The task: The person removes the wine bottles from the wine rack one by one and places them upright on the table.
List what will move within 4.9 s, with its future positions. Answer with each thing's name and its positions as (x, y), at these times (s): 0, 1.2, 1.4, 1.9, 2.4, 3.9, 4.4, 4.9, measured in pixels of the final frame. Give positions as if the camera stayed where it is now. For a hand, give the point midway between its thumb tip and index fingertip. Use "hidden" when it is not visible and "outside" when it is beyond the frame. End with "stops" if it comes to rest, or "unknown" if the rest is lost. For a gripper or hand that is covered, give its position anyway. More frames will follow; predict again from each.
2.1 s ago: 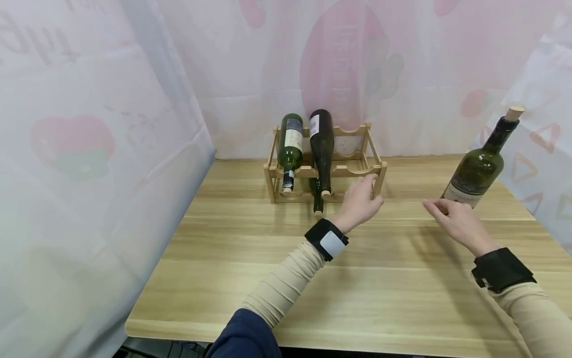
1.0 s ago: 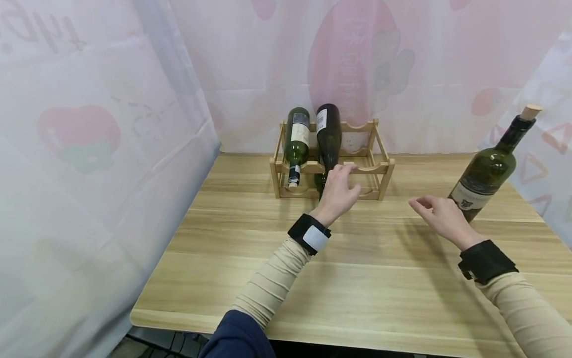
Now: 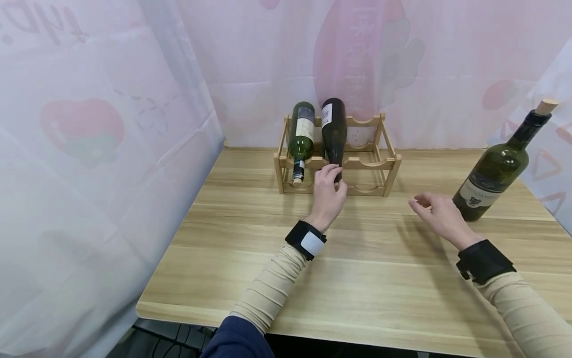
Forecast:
right hand: (404, 199) (397, 196) (392, 191) (381, 185) (369, 178) (351, 165) (344, 154) (336, 148)

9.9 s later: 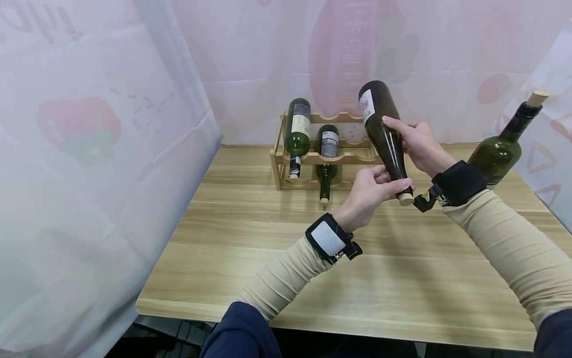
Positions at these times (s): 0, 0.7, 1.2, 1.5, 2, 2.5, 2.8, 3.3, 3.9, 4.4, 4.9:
dark wine bottle with sloped shoulders and white label: (383, 127) (395, 131) (396, 133) (397, 134) (400, 136) (400, 138) (401, 137) (401, 140) stops
left hand: (398, 173) (409, 178) (414, 181) (416, 183) (419, 186) (419, 187) (420, 188) (422, 191) (422, 193) (424, 195) (423, 197)
right hand: (377, 126) (388, 130) (390, 132) (392, 133) (396, 135) (396, 137) (396, 138) (397, 139) stops

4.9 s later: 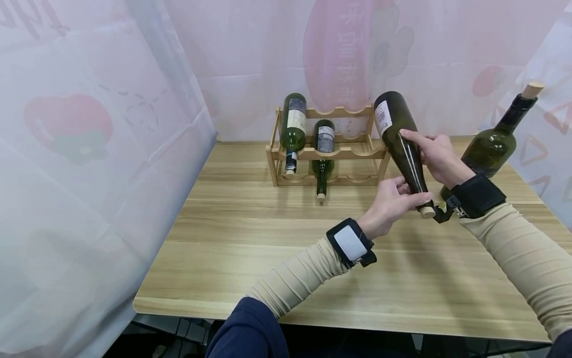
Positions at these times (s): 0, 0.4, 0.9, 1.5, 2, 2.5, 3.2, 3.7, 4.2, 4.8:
dark wine bottle with sloped shoulders and white label: (399, 138) (399, 139) (401, 140) (403, 140) (407, 140) (411, 142) (415, 143) (419, 146) (416, 145) (413, 143)
left hand: (419, 192) (419, 193) (421, 194) (424, 195) (427, 195) (431, 197) (434, 199) (437, 201) (431, 196) (424, 193)
right hand: (396, 137) (396, 138) (398, 140) (400, 140) (404, 139) (407, 142) (410, 143) (414, 146) (418, 140) (405, 146)

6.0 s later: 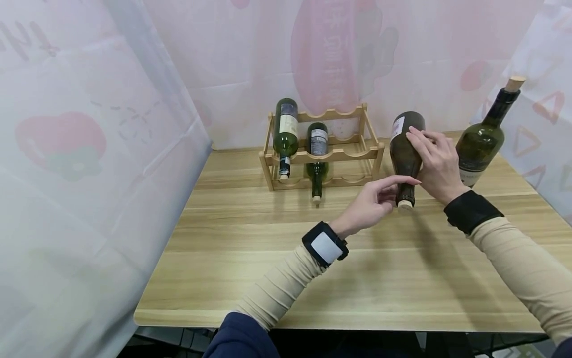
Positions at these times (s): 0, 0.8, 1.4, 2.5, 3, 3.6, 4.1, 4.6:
dark wine bottle with sloped shoulders and white label: (406, 151) (410, 156) (415, 159) (420, 160) (422, 161) (423, 156) stops
left hand: (398, 192) (408, 189) (413, 192) (421, 179) (413, 160) (419, 141) (419, 131) (422, 125)
right hand: (400, 145) (403, 150) (408, 152) (415, 150) (407, 153) stops

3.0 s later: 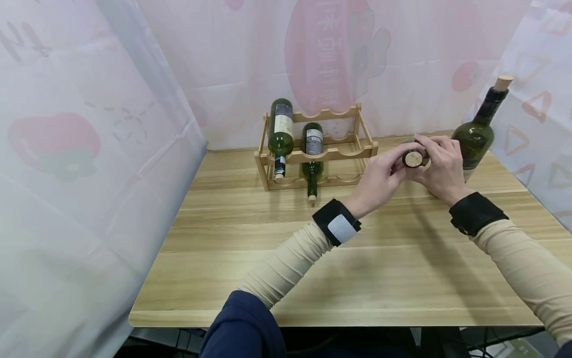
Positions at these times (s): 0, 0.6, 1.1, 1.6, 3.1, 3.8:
dark wine bottle with sloped shoulders and white label: (414, 159) (415, 154) (412, 151) (414, 150) (419, 148) hidden
left hand: (405, 158) (411, 140) (411, 130) (414, 123) (426, 110) unknown

